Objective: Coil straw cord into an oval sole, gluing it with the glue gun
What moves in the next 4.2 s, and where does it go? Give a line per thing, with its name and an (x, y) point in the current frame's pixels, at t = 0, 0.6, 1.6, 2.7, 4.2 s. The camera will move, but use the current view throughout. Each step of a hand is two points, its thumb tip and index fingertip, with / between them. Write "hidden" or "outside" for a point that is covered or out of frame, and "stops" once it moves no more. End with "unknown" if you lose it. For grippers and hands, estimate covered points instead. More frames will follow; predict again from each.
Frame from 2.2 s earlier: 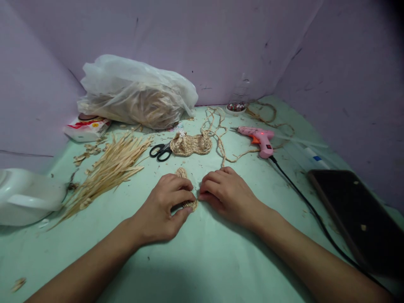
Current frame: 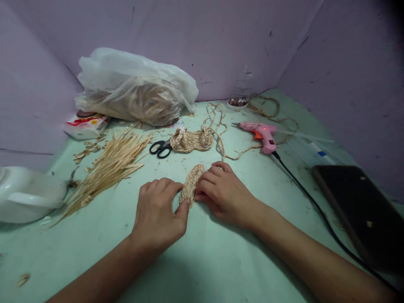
right hand: (196, 194)/(199, 195) (194, 194)/(196, 195) (211, 201)/(215, 204) (263, 144)/(264, 145) (197, 195)/(191, 176)

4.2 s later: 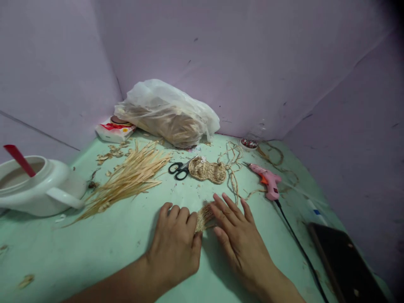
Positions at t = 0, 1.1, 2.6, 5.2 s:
pink hot glue gun: (268, 178) (268, 178) (268, 178) (251, 240)
left hand: (198, 232)/(198, 224) (197, 231)/(198, 221) (202, 230)/(194, 217) (195, 236)/(191, 234)
right hand: (212, 227)/(206, 205) (199, 245)/(194, 219) (216, 226)/(209, 208) (252, 260)/(247, 255)

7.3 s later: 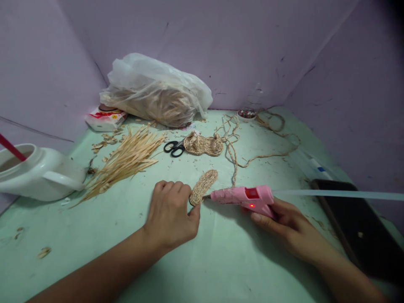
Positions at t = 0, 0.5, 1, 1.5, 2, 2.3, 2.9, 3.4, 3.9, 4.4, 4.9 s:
right hand: (249, 213)/(247, 215) (250, 212)/(246, 213) (249, 213)/(252, 219) (249, 213)/(252, 220) (249, 212)/(245, 212) (250, 211)/(245, 212) (251, 210)/(248, 211) (251, 212)/(254, 219) (250, 209)/(247, 211) (251, 210)/(252, 214) (252, 208)/(250, 208)

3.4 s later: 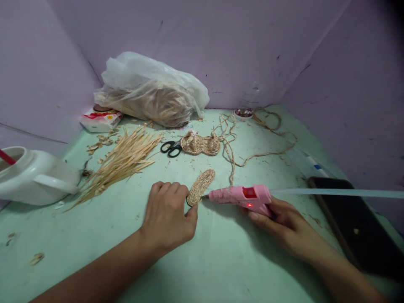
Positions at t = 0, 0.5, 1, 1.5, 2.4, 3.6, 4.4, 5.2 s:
pink hot glue gun: (246, 197) (247, 194) (246, 194) (248, 192) (251, 188) (254, 185) (260, 181) (252, 176)
left hand: (191, 203)/(187, 202) (191, 204)/(188, 202) (191, 204)/(188, 203) (191, 204)/(188, 203) (191, 203)/(188, 202) (191, 203)/(188, 202) (192, 204)/(188, 201) (195, 195)/(186, 191)
right hand: (248, 212)/(252, 219) (247, 209)/(245, 210) (249, 210)/(250, 214) (249, 208)/(247, 208) (251, 205)/(245, 198) (254, 201)/(249, 195) (257, 198)/(254, 196) (254, 194)/(250, 191)

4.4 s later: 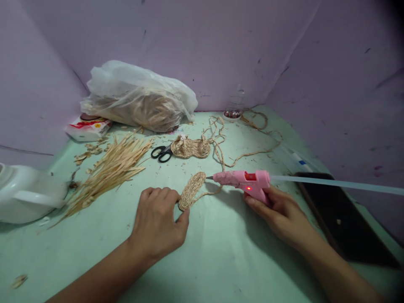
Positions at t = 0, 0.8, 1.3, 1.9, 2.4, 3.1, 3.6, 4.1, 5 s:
pink hot glue gun: (247, 181) (241, 176) (241, 176) (240, 178) (242, 174) (243, 174) (249, 152) (250, 148) (253, 142)
left hand: (183, 209)/(179, 206) (186, 199)/(177, 196) (185, 199)/(177, 197) (185, 199)/(177, 197) (185, 199)/(177, 196) (185, 199)/(177, 196) (184, 200)/(177, 196) (184, 201)/(176, 197) (186, 206)/(177, 199)
right hand: (245, 197)/(243, 195) (243, 194)/(239, 192) (243, 193)/(242, 194) (243, 196)/(241, 194) (242, 192)/(242, 192) (242, 190)/(243, 192) (247, 167)/(248, 170) unknown

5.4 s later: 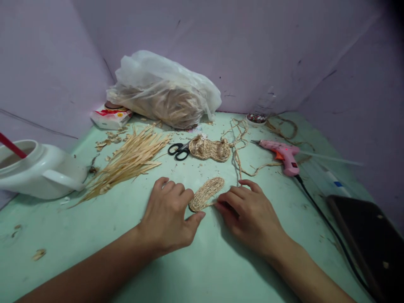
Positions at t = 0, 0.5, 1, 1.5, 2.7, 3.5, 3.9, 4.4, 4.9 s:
left hand: (200, 211)/(190, 206) (202, 211)/(192, 211) (200, 210)/(194, 209) (194, 211)/(191, 203) (203, 206)/(204, 199) (202, 205)/(203, 199) (203, 206)/(204, 200) (202, 205)/(203, 200) (204, 203)/(200, 189)
right hand: (221, 202)/(218, 206) (218, 200)/(218, 203) (217, 200)/(219, 187) (224, 203)/(226, 195) (221, 207)/(218, 187) (233, 206)/(236, 211) (233, 203)/(235, 209) (228, 204)/(226, 192) (216, 210)/(207, 184)

